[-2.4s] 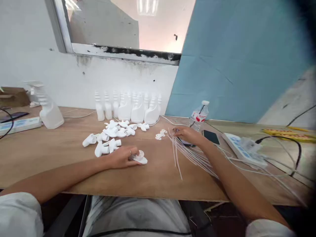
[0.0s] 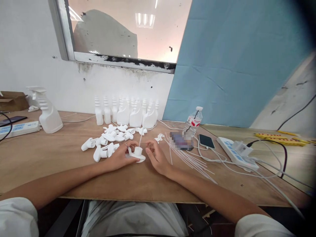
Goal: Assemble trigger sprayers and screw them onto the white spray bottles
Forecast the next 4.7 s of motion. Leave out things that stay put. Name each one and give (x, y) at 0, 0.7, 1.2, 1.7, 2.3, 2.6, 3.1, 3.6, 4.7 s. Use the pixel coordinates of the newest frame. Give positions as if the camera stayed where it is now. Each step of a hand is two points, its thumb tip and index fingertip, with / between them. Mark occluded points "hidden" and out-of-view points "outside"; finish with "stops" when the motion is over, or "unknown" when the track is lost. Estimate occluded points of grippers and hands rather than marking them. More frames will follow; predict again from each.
white trigger sprayer head: (137, 155) (147, 150) (185, 92) (215, 78) (161, 100) (154, 107) (147, 108) (147, 110) (147, 110)
white spray bottle: (99, 113) (99, 112) (104, 102) (120, 111) (143, 129) (146, 136) (142, 138) (143, 139) (142, 143)
thin translucent dip tube: (141, 137) (161, 123) (167, 111) (174, 94) hidden hidden hidden hidden hidden
left hand: (140, 160)/(139, 145) (106, 110)/(95, 104) (102, 107)/(99, 102) (110, 115)/(116, 108) (135, 135)/(137, 127) (139, 143)/(139, 134) (142, 108)/(143, 103) (144, 110)/(145, 105) (144, 110)/(146, 105)
right hand: (147, 150)/(145, 143) (149, 155)/(144, 146) (185, 101)/(179, 96) (215, 84)/(203, 85) (163, 104)/(160, 105) (156, 108)/(153, 108) (148, 113)/(144, 110) (150, 119)/(144, 117) (145, 119)/(143, 118)

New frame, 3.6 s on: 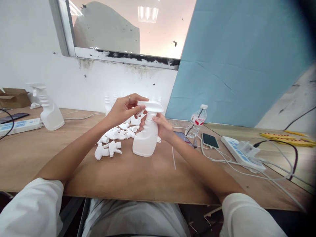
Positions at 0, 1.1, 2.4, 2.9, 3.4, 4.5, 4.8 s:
white trigger sprayer head: (151, 107) (151, 108) (156, 110) (119, 68) (54, 88) (50, 88) (50, 88)
white trigger sprayer head: (115, 147) (115, 147) (115, 147) (115, 147) (115, 147) (115, 148) (124, 152)
white spray bottle: (146, 139) (145, 142) (150, 146) (122, 104) (61, 114) stops
left hand: (147, 108)/(148, 103) (147, 108)/(149, 103) (144, 153)/(145, 138) (116, 116)/(112, 105) (65, 120)/(54, 117) (118, 148)/(120, 146) (127, 151)/(129, 146)
right hand: (153, 117)/(146, 115) (147, 117)/(145, 116) (150, 125)/(146, 121) (152, 123)/(153, 106) (162, 136)/(159, 132) (159, 143)/(156, 142) (160, 142)/(157, 143)

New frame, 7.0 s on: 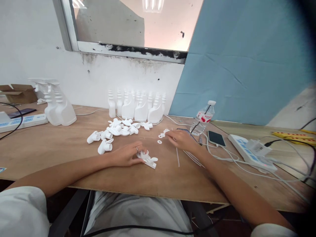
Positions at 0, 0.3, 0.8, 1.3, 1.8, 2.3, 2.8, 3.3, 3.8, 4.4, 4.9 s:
white trigger sprayer head: (148, 159) (147, 159) (148, 157) (149, 159) (148, 159) (148, 160) (147, 160) (146, 159) (148, 160) (197, 111) (237, 102)
white spray bottle: (112, 105) (112, 105) (112, 105) (112, 105) (112, 105) (112, 105) (112, 105) (112, 101) (110, 103) (135, 115) (136, 120)
thin translucent dip tube: hidden hidden hidden (173, 134) (173, 131) (168, 127) (164, 125) (147, 133) (145, 135) (174, 111) (184, 115)
left hand: (145, 162)/(146, 154) (144, 162)/(146, 153) (146, 163)/(146, 155) (148, 163)/(148, 157) (148, 164)/(151, 154) (149, 165)/(150, 157) (148, 164)/(148, 156) (119, 112)/(118, 104) (112, 109)/(111, 105) (125, 123)/(129, 113) (123, 125)/(131, 120)
right hand: (168, 136)/(165, 137) (182, 136)/(176, 137) (176, 129)/(174, 129) (150, 149)/(153, 148) (147, 149)/(148, 153) (145, 151)/(148, 156) (146, 153)/(146, 158) (145, 157)/(146, 146) (152, 152)/(143, 151) (187, 117)/(193, 109) (226, 107)/(224, 110)

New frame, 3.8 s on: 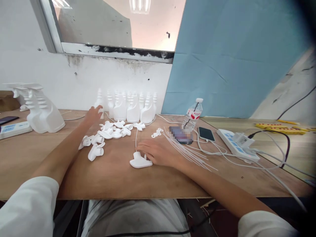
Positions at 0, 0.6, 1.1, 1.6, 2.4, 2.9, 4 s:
white trigger sprayer head: (141, 161) (183, 109) (219, 99) (184, 103) (143, 103) (143, 98) (141, 100)
white spray bottle: (99, 105) (124, 117) (126, 122) (136, 127) (139, 139) (136, 136) (134, 137)
thin translucent dip tube: (136, 136) (162, 111) (172, 114) (166, 121) hidden hidden hidden
left hand: (102, 112)/(102, 107) (115, 126)/(119, 115) (113, 128)/(121, 122) (121, 134)/(130, 126) (135, 155)/(135, 136) (143, 95)/(144, 94) (140, 99)/(141, 103)
right hand: (144, 153)/(135, 152) (174, 116)/(179, 108) (210, 104)/(208, 107) (180, 115)/(180, 110) (144, 116)/(144, 110) (144, 112)/(141, 107) (139, 112)/(139, 113)

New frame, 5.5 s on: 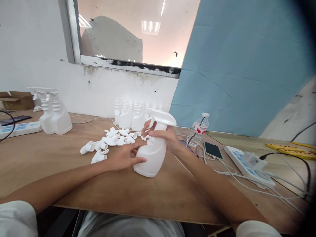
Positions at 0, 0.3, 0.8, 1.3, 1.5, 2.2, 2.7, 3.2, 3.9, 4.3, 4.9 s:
white trigger sprayer head: (162, 119) (114, 90) (64, 94) stops
white trigger sprayer head: (99, 157) (99, 157) (99, 157) (99, 157) (99, 157) (140, 166) stops
white spray bottle: (151, 157) (111, 114) (70, 119) stops
small white ring gasket: (157, 153) (157, 153) (157, 153) (157, 153) (156, 154) (150, 155) (141, 160) hidden hidden hidden hidden
left hand: (147, 160)/(148, 145) (109, 122)/(105, 113) (78, 121)/(65, 117) unknown
right hand: (150, 132)/(148, 126) (158, 136)/(159, 115) (164, 150)/(159, 150) (159, 155)/(155, 155) (158, 155)/(154, 154) (151, 155)/(150, 155) (149, 168)/(141, 162) (145, 172)/(142, 162) (146, 169)/(141, 165) (147, 168)/(142, 161) (182, 151)/(189, 155)

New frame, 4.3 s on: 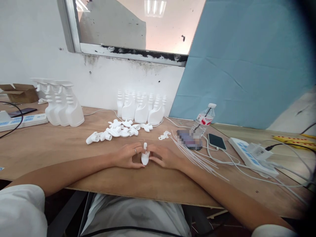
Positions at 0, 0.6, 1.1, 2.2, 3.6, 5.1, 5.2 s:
white trigger sprayer head: (145, 155) (143, 155) (143, 155) (144, 155) (143, 151) (229, 68) (233, 67)
white spray bottle: (120, 105) (120, 105) (120, 105) (120, 105) (120, 105) (132, 103) (131, 103)
thin translucent dip tube: hidden hidden hidden (168, 129) (144, 132) (184, 92) (185, 91)
left hand: (144, 167)/(145, 154) (143, 166)/(146, 154) (142, 166)/(145, 155) (144, 167)/(150, 153) (145, 162)/(147, 143) (136, 104)/(139, 99) (135, 104)/(137, 99)
right hand: (151, 157)/(145, 150) (185, 141)/(192, 145) (188, 149)/(193, 151) (150, 147)/(148, 149) (151, 153)/(141, 150) (224, 75)/(220, 72) (227, 74)/(221, 73)

